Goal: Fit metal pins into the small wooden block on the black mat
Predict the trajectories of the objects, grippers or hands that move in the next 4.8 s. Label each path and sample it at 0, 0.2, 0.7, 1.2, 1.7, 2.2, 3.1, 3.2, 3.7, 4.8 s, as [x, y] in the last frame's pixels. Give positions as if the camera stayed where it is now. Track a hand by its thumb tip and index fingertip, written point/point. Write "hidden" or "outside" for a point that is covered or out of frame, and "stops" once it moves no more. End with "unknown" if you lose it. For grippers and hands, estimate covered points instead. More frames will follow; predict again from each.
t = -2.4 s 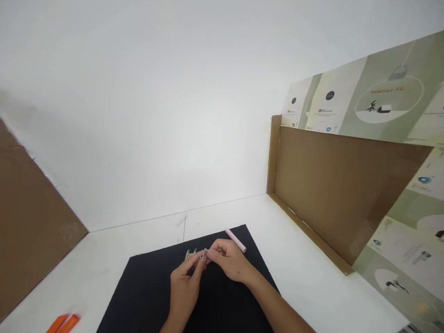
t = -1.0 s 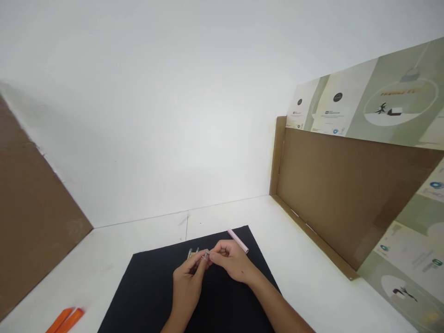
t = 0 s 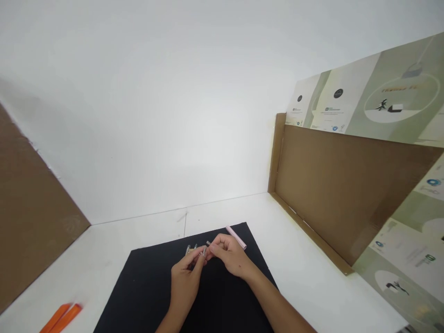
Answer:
short silver metal rod: [209, 244] [208, 246] [206, 250] [208, 245] [207, 250] [207, 254] [207, 251] [206, 252] [208, 248] [210, 242]

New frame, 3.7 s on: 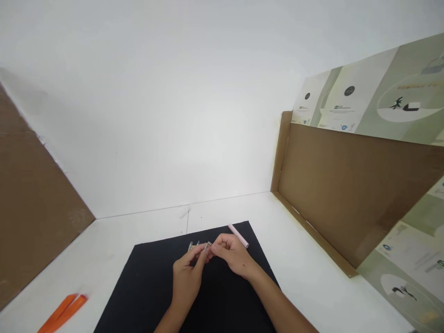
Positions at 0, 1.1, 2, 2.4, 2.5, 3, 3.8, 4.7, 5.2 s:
short silver metal rod: [210, 244] [212, 239] [209, 248] [210, 244] [210, 242] [209, 246] [208, 249] [220, 229] [220, 230]
right hand: [211, 245]/[212, 252] [214, 238]/[215, 246] [211, 250]/[211, 255] [211, 244]/[212, 250] [211, 244]/[211, 250] [211, 247]/[212, 252] [210, 252]/[211, 257] [221, 230]/[219, 237] [220, 231]/[219, 238]

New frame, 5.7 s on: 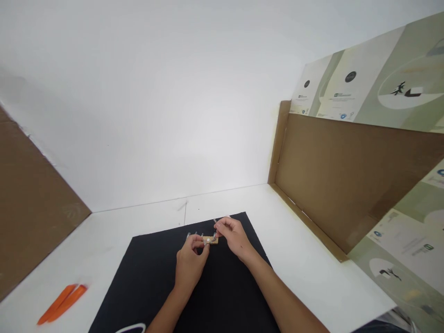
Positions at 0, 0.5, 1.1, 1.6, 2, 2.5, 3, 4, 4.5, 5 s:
metal pin with small tip: [214, 237] [214, 237] [214, 237] [214, 237] [215, 236] [216, 243] [206, 237] stops
short silver metal rod: [216, 221] [215, 221] [216, 221] [221, 217] [222, 218] [226, 215] [224, 215] [208, 236] [206, 240] [210, 231]
left hand: [207, 243]/[205, 241] [207, 241]/[205, 236] [204, 246]/[206, 240] [219, 255]/[218, 239] [217, 252]/[217, 235] [218, 248]/[218, 244] [207, 237]/[210, 234] [203, 237]/[212, 239] stops
right hand: [217, 222]/[215, 229] [216, 223]/[215, 229] [217, 222]/[216, 229] [221, 217]/[219, 224] [221, 216]/[220, 225] [226, 212]/[223, 221] [225, 213]/[222, 223] [209, 235]/[208, 244] [209, 239]/[211, 249] [211, 232]/[211, 242]

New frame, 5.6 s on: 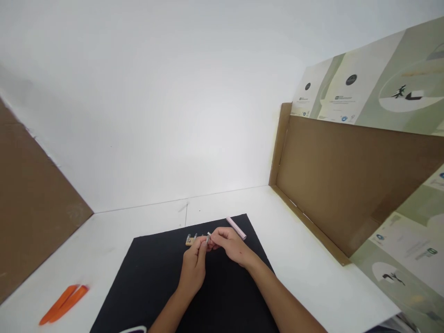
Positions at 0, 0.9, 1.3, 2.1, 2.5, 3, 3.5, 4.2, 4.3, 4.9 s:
short silver metal rod: [210, 235] [210, 236] [209, 242] [209, 238] [210, 232] [208, 237] [211, 232] [206, 244] stops

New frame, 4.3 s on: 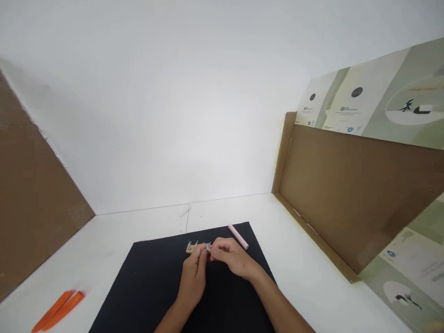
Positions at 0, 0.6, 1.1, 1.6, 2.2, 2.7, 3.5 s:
short silver metal rod: [210, 252] [209, 250] [211, 242] [209, 251] [209, 250] [211, 241] [211, 240]

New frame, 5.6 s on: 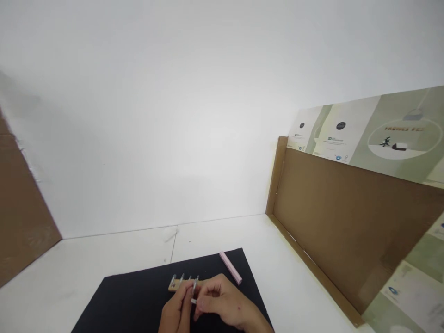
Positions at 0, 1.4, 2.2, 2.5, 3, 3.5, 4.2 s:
short silver metal rod: [194, 302] [195, 294] [197, 293] [198, 282] [194, 294] [198, 283] [198, 278]
right hand: [196, 303]/[197, 312] [198, 300]/[199, 301] [200, 291]/[199, 298] [201, 283]/[200, 294] [197, 295]/[196, 303] [200, 284]/[199, 295] [202, 280]/[199, 292]

